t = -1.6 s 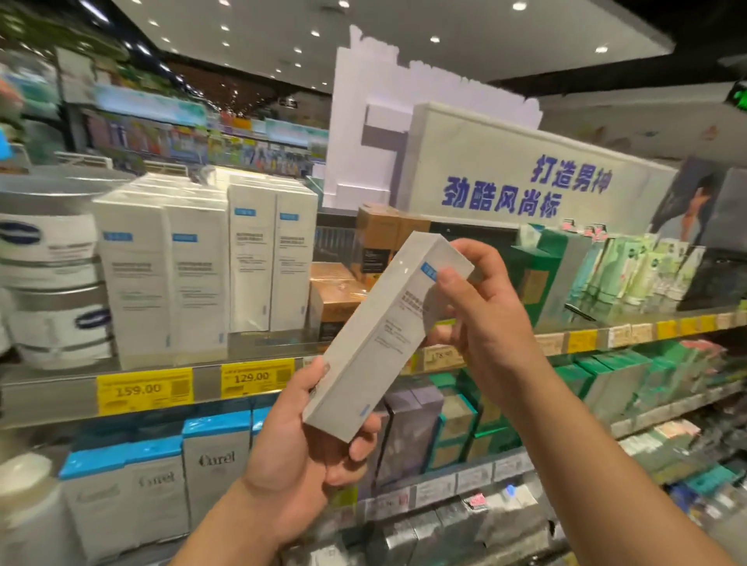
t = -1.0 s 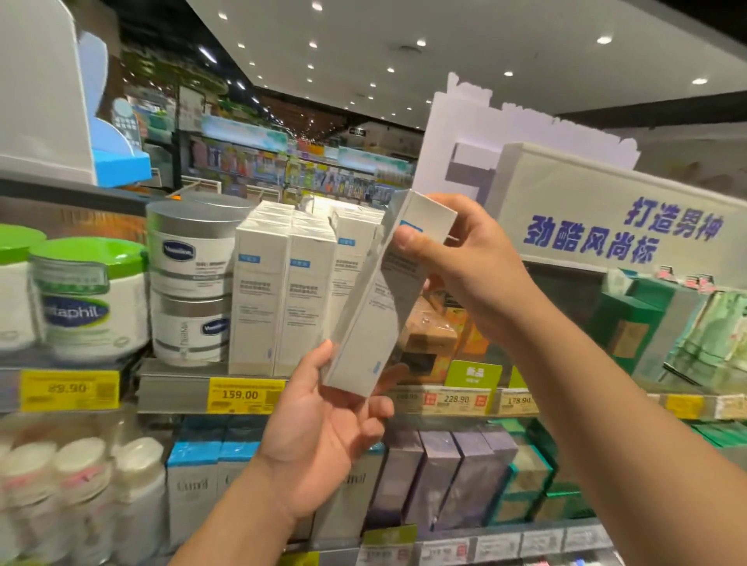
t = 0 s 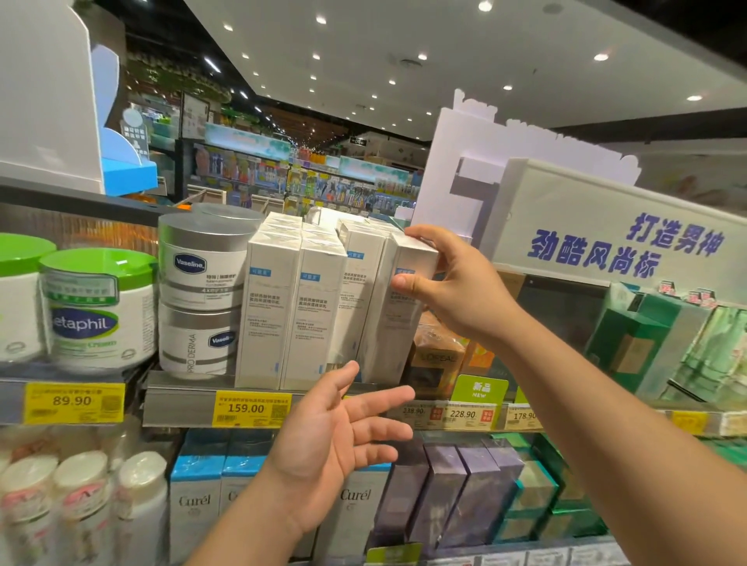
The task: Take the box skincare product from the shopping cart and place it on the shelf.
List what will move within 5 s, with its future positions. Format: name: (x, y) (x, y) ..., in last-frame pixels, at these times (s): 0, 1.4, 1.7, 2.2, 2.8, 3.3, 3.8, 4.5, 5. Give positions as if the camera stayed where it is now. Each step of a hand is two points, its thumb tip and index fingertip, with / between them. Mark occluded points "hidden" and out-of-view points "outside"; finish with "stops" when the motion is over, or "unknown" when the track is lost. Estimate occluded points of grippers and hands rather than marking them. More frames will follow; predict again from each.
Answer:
left hand: (363, 368)/(385, 376) (463, 414)/(491, 416) (577, 486)/(611, 508) outside outside outside outside outside outside
right hand: (390, 278)/(403, 231) (501, 332)/(518, 290) (608, 433)/(618, 390) outside outside outside outside outside outside

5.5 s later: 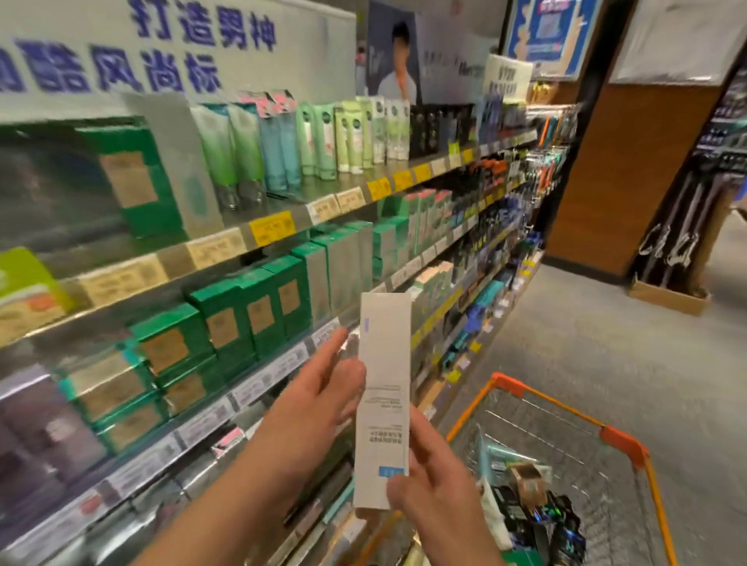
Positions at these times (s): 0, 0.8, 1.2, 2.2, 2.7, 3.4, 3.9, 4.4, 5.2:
tall white skincare box with blue logo: (384, 400) outside outside hidden hidden outside outside hidden hidden
left hand: (359, 354)/(347, 320) outside unknown
right hand: (384, 509)/(379, 410) outside outside unknown

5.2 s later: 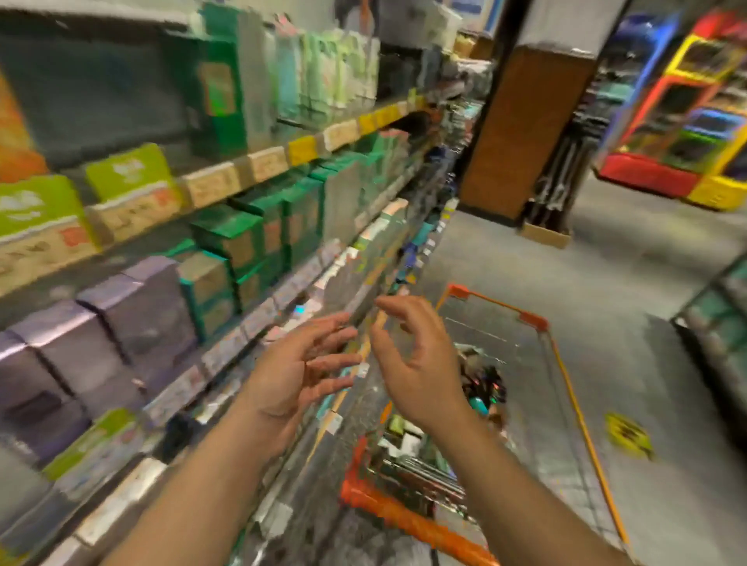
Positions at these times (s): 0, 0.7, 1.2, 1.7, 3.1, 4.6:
tall orange L'Oreal box with black label: hidden (499, 421) (499, 421) (496, 418) (455, 286) (38, 45)
left hand: (333, 324)/(350, 320) (474, 362)/(480, 368) (475, 375)/(474, 382) (458, 386)/(463, 393) (424, 238)/(421, 249) (2, 106)/outside
right hand: (380, 326)/(377, 305) (543, 398)/(540, 397) (506, 426)/(507, 434) (486, 430)/(489, 445) (465, 324)/(473, 301) outside

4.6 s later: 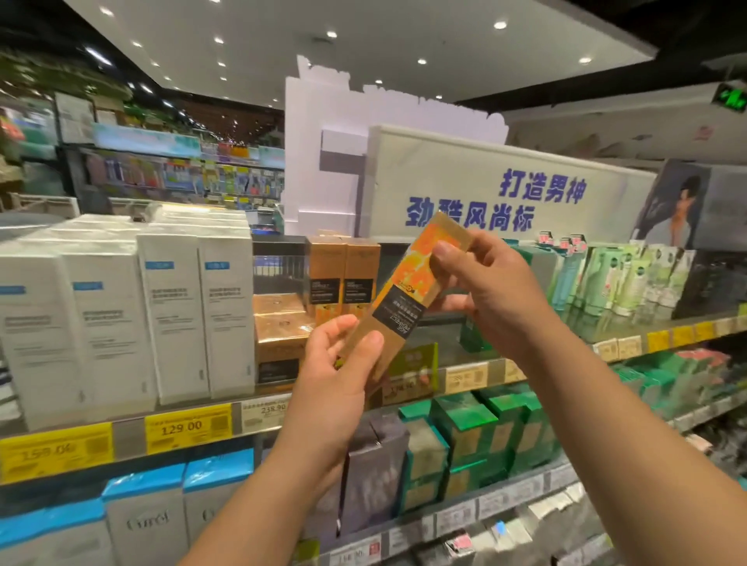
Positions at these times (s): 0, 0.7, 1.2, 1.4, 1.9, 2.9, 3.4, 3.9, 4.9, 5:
tall orange L'Oreal box with black label: (405, 298) (350, 281) (339, 300) (348, 297) (415, 264) (363, 275) (340, 300) (333, 300) (336, 303) (339, 303)
left hand: (373, 334)/(358, 312) (313, 339)/(313, 321) (312, 350)/(319, 331) (311, 351)/(317, 332) (352, 317)/(335, 301) (304, 311)/(302, 284) (302, 326)/(300, 295) (308, 326)/(303, 294) (334, 333)/(329, 305) (347, 337)/(341, 309)
right hand: (434, 249)/(435, 242) (353, 254)/(351, 214) (340, 277)/(340, 236) (354, 270)/(362, 235) (461, 259)/(464, 244) (363, 232)/(379, 203) (338, 276)/(352, 237) (337, 302)/(348, 269) (351, 327)/(357, 301) (366, 319)/(373, 299)

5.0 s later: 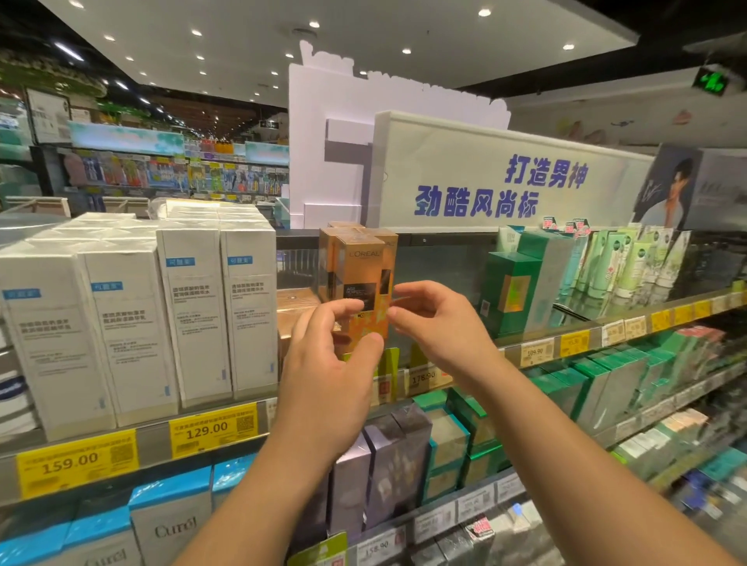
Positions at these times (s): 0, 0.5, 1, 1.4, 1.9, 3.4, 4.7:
left hand: (379, 328)/(371, 300) (620, 433)/(601, 396) outside outside outside outside outside
right hand: (389, 310)/(393, 289) (605, 395)/(590, 384) outside outside outside outside outside

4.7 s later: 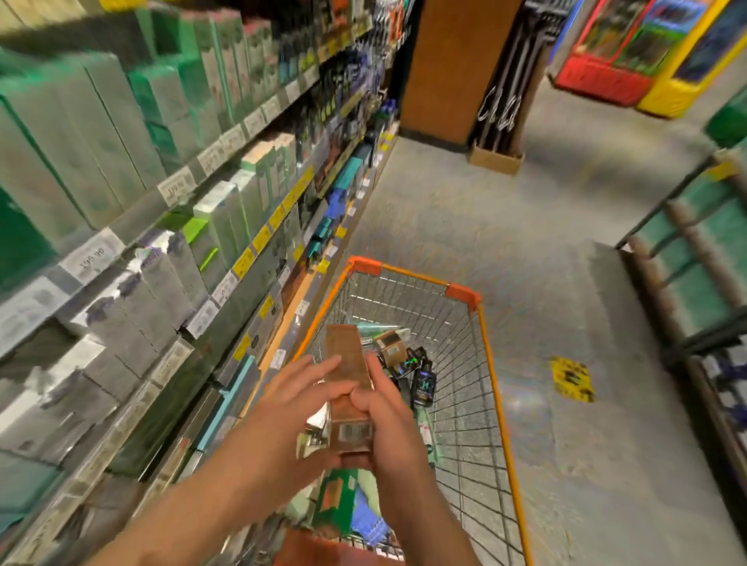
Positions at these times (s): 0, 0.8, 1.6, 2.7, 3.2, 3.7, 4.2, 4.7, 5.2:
tall orange L'Oreal box with black label: (348, 386) outside hidden hidden hidden hidden hidden hidden hidden
right hand: (350, 398)/(358, 351) outside unknown

